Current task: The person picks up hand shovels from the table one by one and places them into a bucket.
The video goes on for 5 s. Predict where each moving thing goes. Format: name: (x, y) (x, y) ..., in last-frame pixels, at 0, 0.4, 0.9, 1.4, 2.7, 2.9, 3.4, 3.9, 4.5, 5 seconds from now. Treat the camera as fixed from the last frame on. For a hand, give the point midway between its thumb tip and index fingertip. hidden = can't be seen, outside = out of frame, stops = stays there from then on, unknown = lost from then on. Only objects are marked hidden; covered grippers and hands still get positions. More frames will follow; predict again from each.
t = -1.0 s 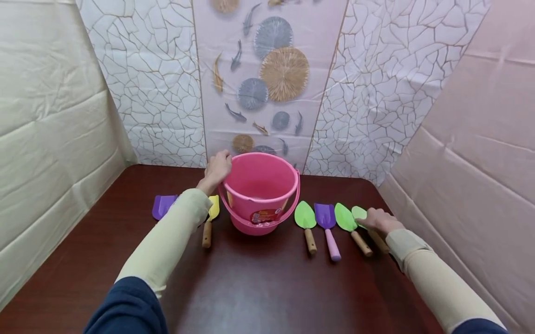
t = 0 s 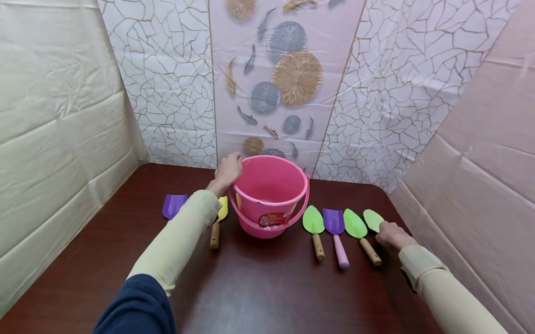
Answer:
pale green shovel with wooden handle: (383, 232) (377, 212) (368, 195) (364, 185) (347, 160) (341, 159) (322, 160) (309, 167) (297, 170) (291, 171)
right hand: (387, 236) (380, 220) (371, 200) (367, 190) (352, 164) (345, 164) (329, 163) (318, 170) (304, 173) (299, 173)

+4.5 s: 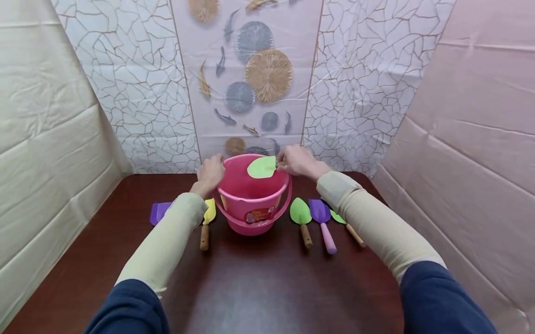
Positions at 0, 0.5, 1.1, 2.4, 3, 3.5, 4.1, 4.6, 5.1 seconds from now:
pale green shovel with wooden handle: (275, 165) (270, 166) (265, 173) (257, 187) (257, 190) (257, 193) stops
right hand: (282, 166) (278, 167) (273, 174) (264, 187) (265, 188) (265, 190) (266, 196) (264, 186) (292, 151)

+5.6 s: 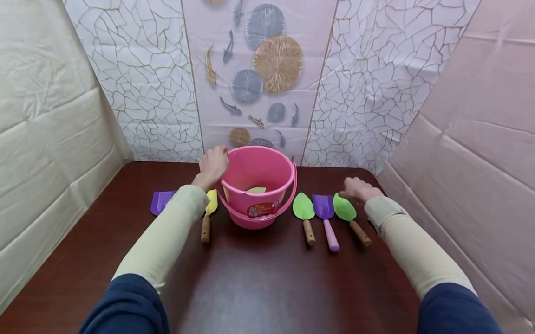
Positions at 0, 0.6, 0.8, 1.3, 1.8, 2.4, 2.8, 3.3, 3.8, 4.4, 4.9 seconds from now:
bright green shovel with wooden handle: (352, 220) (352, 220) (352, 219) (355, 206) (349, 190) (346, 179) (343, 170) (340, 162) (338, 158) (326, 151) (308, 153)
right hand: (349, 196) (354, 221) (360, 220) (362, 210) (353, 192) (349, 180) (346, 173) (344, 166) (340, 161) (329, 153) (313, 155)

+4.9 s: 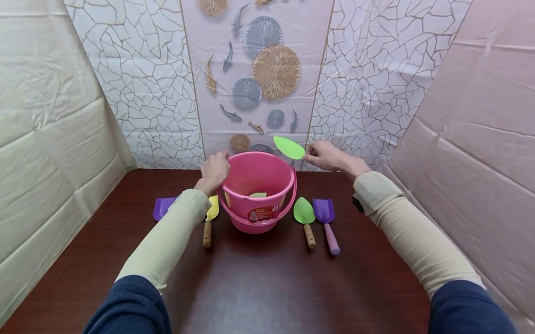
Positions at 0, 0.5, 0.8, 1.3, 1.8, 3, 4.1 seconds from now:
bright green shovel with wooden handle: (306, 157) (290, 162) (283, 166) (275, 172) (267, 179) (260, 191) hidden
right hand: (311, 159) (296, 164) (288, 167) (280, 173) (273, 179) (264, 189) (259, 193)

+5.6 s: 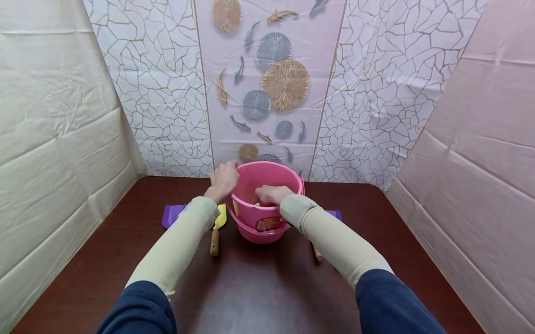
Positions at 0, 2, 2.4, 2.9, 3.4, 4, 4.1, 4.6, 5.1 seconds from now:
purple shovel with pink handle: (334, 236) (334, 236) (335, 238) (338, 231) (338, 210) (336, 194) (336, 191) (331, 177) (311, 169)
right hand: (267, 205) (339, 227) (341, 238) (345, 230) (346, 211) (343, 193) (342, 190) (335, 179) (316, 173)

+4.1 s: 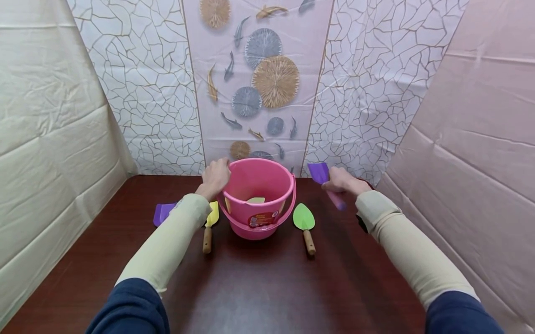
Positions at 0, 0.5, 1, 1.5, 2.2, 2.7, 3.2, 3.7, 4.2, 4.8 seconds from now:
purple shovel with pink handle: (326, 186) (321, 173) (302, 166) (282, 172) (270, 185) (268, 188) (266, 192) (266, 194) stops
right hand: (332, 185) (325, 175) (306, 169) (288, 176) (277, 184) (274, 187) (272, 189) (273, 186) (272, 189) (270, 189)

